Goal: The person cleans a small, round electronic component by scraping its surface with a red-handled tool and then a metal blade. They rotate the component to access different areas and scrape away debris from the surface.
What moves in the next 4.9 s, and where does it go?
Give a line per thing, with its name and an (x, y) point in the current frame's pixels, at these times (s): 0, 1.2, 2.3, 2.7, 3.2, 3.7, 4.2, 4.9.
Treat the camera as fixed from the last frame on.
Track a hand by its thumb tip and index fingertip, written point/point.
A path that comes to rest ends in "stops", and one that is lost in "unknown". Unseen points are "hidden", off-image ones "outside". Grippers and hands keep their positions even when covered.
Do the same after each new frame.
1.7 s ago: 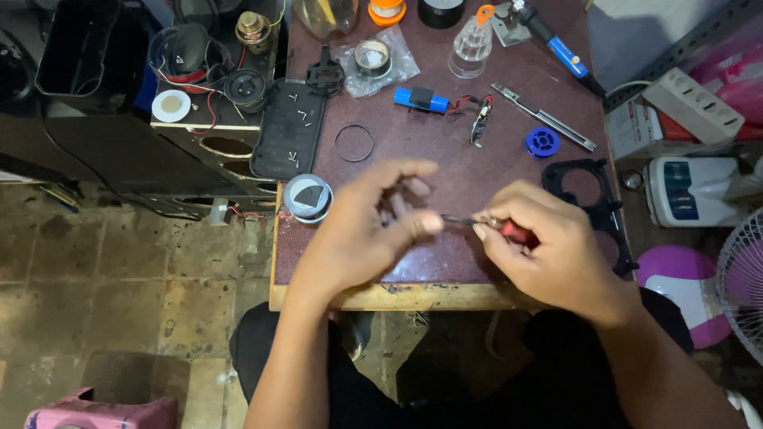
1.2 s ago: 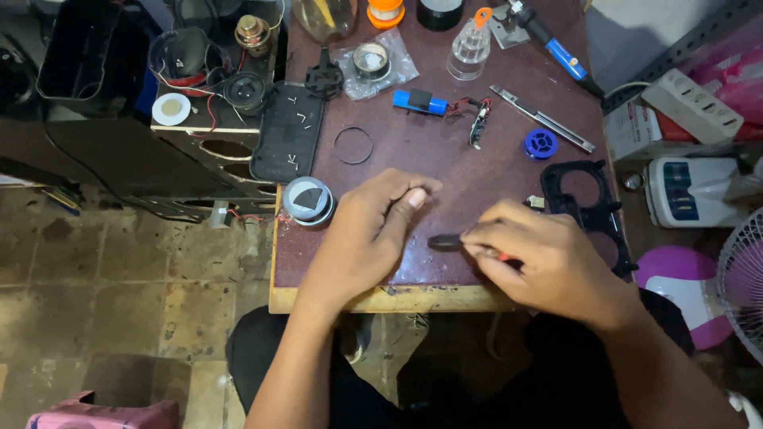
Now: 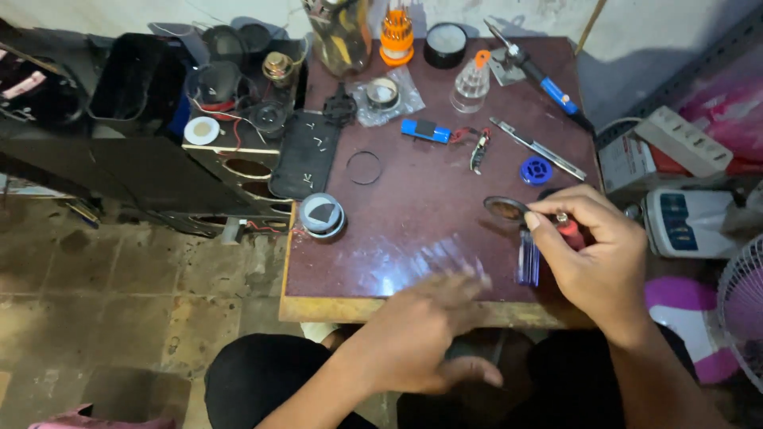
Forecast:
small round black speaker diaphragm: (505, 210) (483, 236) (434, 234) (429, 232) (425, 234) (422, 235) (421, 239) (418, 247)
red-handled screwdriver: (568, 229) (546, 242) (484, 251) (478, 230) (470, 228) stops
metal utility knife: (539, 149) (539, 149) (539, 149) (539, 149) (524, 140) (537, 132) (487, 202) (464, 265)
left hand: (498, 382)/(490, 314) (464, 221)/(473, 228) (432, 252)/(426, 216) (429, 255)/(423, 220) (422, 257)/(417, 221) (420, 257)/(416, 215) (417, 258)/(417, 221) (397, 258)/(421, 227)
right hand: (535, 212)/(531, 213) (511, 230)/(503, 224) (471, 251)/(461, 238) (470, 233)/(471, 227) (523, 151)/(532, 141) (542, 146)/(550, 141) (513, 216)/(486, 186) (480, 278)/(453, 260)

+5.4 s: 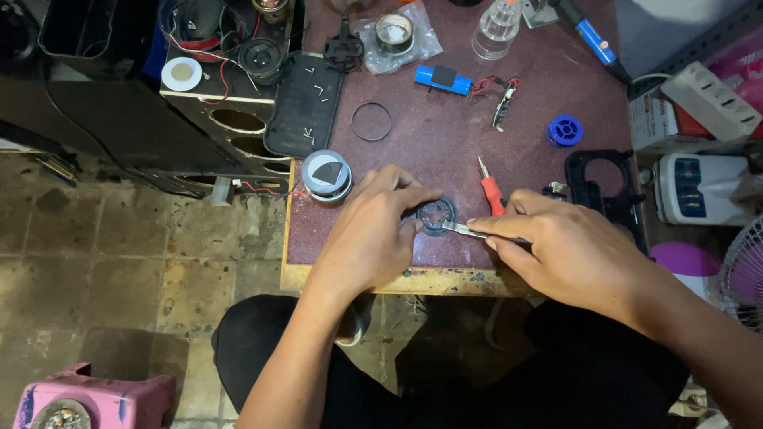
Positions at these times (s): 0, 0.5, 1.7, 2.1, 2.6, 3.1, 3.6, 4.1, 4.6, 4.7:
metal utility knife: (482, 234) (482, 232) (475, 235) (475, 236) (470, 236) (471, 237) (463, 236) (469, 236) (470, 235) (478, 232)
left hand: (415, 227)/(441, 191) (417, 227)/(440, 190) (414, 226)/(440, 190) (417, 226)/(440, 190) (422, 227)/(440, 189) (425, 228)/(439, 188) (426, 228)/(438, 188) (419, 227)/(434, 187) (428, 227)/(434, 187) (433, 229)/(435, 190)
right hand: (499, 245)/(469, 226) (496, 242)/(468, 224) (485, 247)/(461, 225) (485, 248)/(462, 225) (479, 250)/(457, 223) (478, 250)/(459, 223) (472, 250)/(457, 224) (484, 252)/(466, 226) (484, 250)/(467, 223) (495, 250)/(478, 222)

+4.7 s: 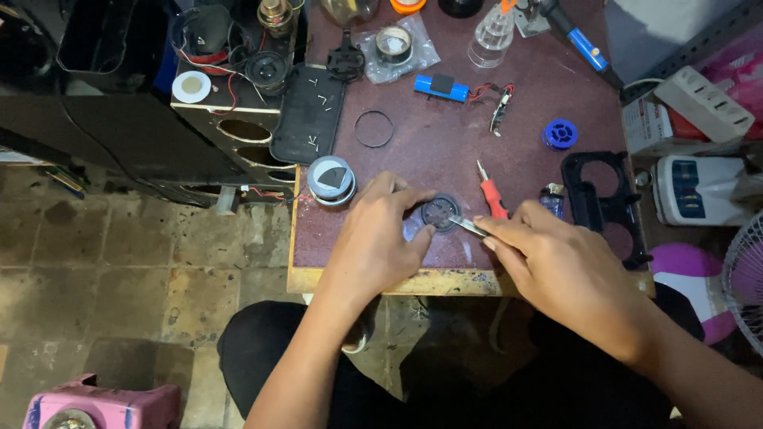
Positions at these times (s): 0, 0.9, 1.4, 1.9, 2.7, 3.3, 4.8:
metal utility knife: (477, 230) (479, 227) (478, 222) (476, 218) (474, 217) (489, 157) (508, 73)
left hand: (433, 229)/(434, 191) (458, 235)/(438, 198) (459, 235)/(438, 200) (458, 235)/(440, 199) (456, 237)/(439, 198) (437, 244)/(437, 205) (442, 237)/(450, 196)
right hand: (494, 248)/(477, 221) (499, 250)/(481, 219) (498, 242)/(480, 216) (494, 237)/(476, 213) (491, 233)/(478, 212) (484, 185)/(505, 186) (525, 106)/(511, 57)

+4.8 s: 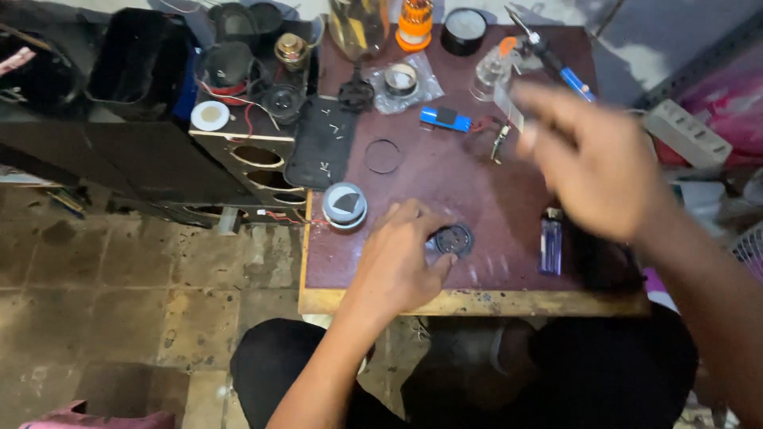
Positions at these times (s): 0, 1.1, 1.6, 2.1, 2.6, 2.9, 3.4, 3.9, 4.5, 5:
metal utility knife: (511, 112) (502, 252) (504, 252) (508, 255) (506, 250) (503, 259) (503, 252) (501, 254) (495, 250) (492, 251)
left hand: (450, 259)/(457, 221) (472, 262)/(446, 230) (468, 261)/(449, 230) (465, 261)/(458, 225) (461, 260)/(462, 223) (469, 251)/(466, 221) (465, 254)/(452, 197) stops
right hand: (527, 142)/(514, 97) (515, 266)/(495, 242) (519, 266)/(496, 241) (522, 268)/(501, 246) (518, 262)/(496, 241) (516, 275)/(499, 248) (516, 264)/(495, 241) (514, 266)/(496, 242) (507, 263)/(489, 238) (502, 263)/(486, 239)

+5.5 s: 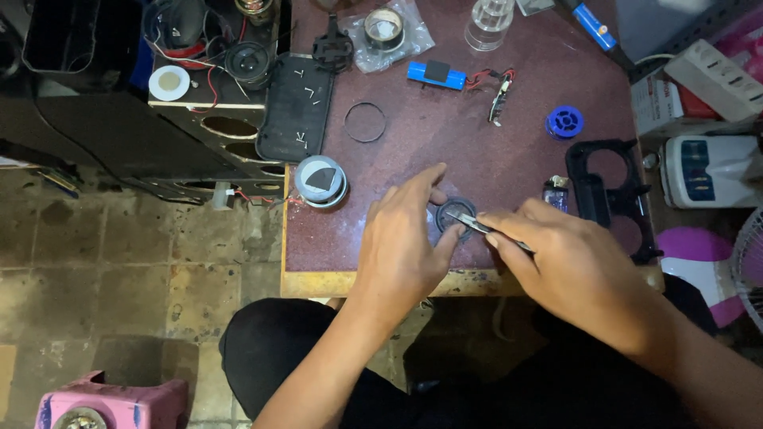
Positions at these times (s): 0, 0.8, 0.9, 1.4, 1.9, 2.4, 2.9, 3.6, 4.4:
metal utility knife: (485, 228) (492, 230) (492, 226) (498, 226) (499, 227) (485, 237) (487, 238) (489, 233) (499, 238)
left hand: (457, 233)/(442, 168) (459, 232)/(444, 169) (458, 231)/(444, 169) (459, 233)/(445, 169) (446, 240)/(444, 174) stops

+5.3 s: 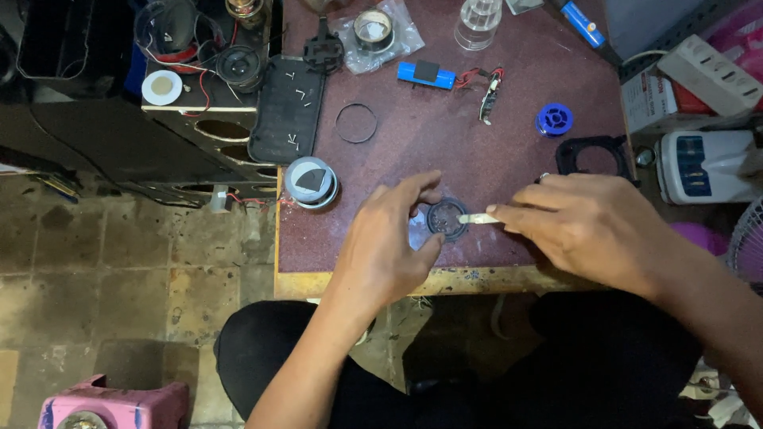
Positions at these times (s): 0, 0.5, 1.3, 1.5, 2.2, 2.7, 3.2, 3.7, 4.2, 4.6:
small round black speaker diaphragm: (447, 219) (448, 219) (448, 218) (449, 220) (449, 219) (445, 218) (452, 225) (447, 246) (521, 284) (566, 207)
metal utility knife: (486, 218) (482, 226) (474, 228) (472, 228) (513, 206) (470, 190) (483, 194) (483, 248) (547, 281) (688, 218)
left hand: (437, 242)/(437, 175) (438, 242)/(438, 175) (439, 240)/(439, 176) (436, 242)/(438, 176) (438, 244)/(433, 171) (437, 245)/(434, 176) (441, 250)/(430, 169) (441, 255)/(451, 227) (432, 236)/(448, 215) (492, 339)/(495, 247)
right hand: (512, 224)/(492, 215) (499, 229)/(484, 222) (497, 230)/(478, 224) (493, 228)/(479, 224) (484, 226)/(503, 218) (464, 212)/(473, 213) (470, 216)/(480, 216) (466, 246)/(474, 247) (505, 283)/(510, 294) (594, 206)/(625, 217)

